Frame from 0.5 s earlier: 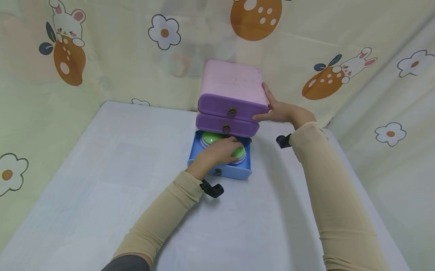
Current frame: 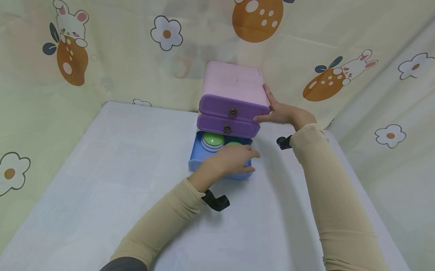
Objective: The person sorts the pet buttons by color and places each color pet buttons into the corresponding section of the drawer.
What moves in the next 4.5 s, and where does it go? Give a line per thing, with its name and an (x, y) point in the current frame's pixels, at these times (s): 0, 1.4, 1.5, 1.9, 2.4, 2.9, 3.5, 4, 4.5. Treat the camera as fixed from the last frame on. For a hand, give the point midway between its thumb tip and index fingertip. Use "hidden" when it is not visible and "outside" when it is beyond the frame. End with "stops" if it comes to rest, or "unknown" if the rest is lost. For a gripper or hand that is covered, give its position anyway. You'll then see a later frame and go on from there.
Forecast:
blue drawer: (220, 160) (220, 160) (220, 160) (221, 160) (221, 157) (222, 154) (223, 149) (223, 147) (224, 146)
left hand: (263, 164) (211, 162) (210, 162) (205, 158) (206, 155) (207, 150) (208, 143) (209, 140) (210, 139)

